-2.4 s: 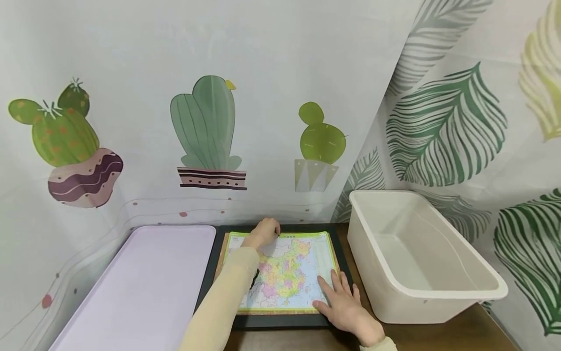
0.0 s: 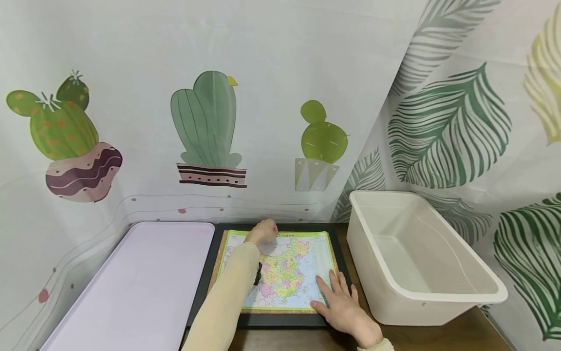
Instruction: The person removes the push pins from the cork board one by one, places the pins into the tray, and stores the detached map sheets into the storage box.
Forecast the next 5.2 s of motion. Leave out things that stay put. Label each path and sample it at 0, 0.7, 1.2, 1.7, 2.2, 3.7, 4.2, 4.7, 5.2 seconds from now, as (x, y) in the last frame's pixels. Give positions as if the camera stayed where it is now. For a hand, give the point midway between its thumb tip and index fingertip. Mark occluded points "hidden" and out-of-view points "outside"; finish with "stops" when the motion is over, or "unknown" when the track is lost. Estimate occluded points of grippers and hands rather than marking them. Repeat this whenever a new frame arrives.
small metal push pin: hidden hidden hidden hidden (279, 234) (281, 230) (261, 229) (221, 240) (196, 249)
left hand: (278, 235) (277, 236) (276, 235) (279, 234) (278, 234) (278, 232) (258, 231) (217, 241) (192, 252)

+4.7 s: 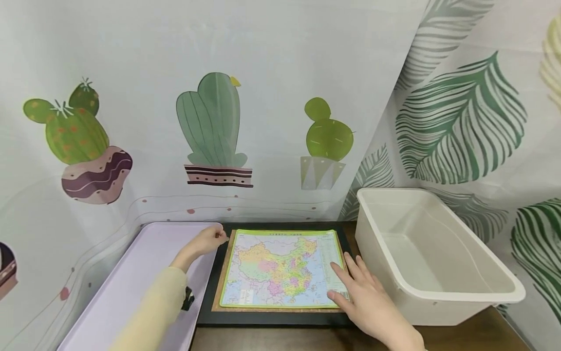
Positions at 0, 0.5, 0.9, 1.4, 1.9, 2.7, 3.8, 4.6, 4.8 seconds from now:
small metal push pin: (228, 239) (204, 248) (187, 256) (171, 262) (163, 266) (160, 268) stops
left hand: (225, 240) (201, 251) (184, 259) (167, 266) (158, 269) (161, 263) (221, 251) (237, 258) (237, 256)
right hand: (329, 278) (347, 274) (380, 270) (424, 266) (454, 276) (464, 295) stops

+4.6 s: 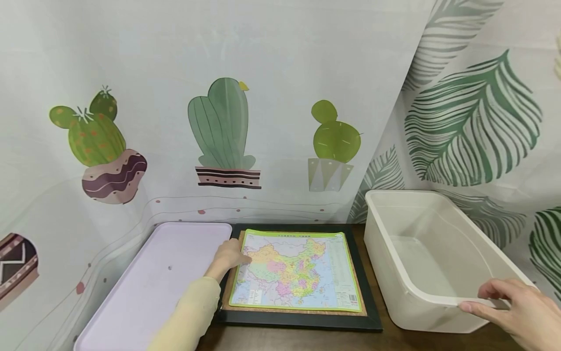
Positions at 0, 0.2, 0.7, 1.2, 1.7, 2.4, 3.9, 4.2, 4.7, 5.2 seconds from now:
colorful map sheet with green border: (294, 270) (294, 269) (296, 268) (298, 262) (299, 250) (300, 220) (374, 213) (384, 228) (393, 236) (400, 242)
left hand: (246, 258) (246, 256) (251, 247) (255, 232) (259, 217) (262, 183) (329, 174) (339, 187) (353, 195) (367, 201)

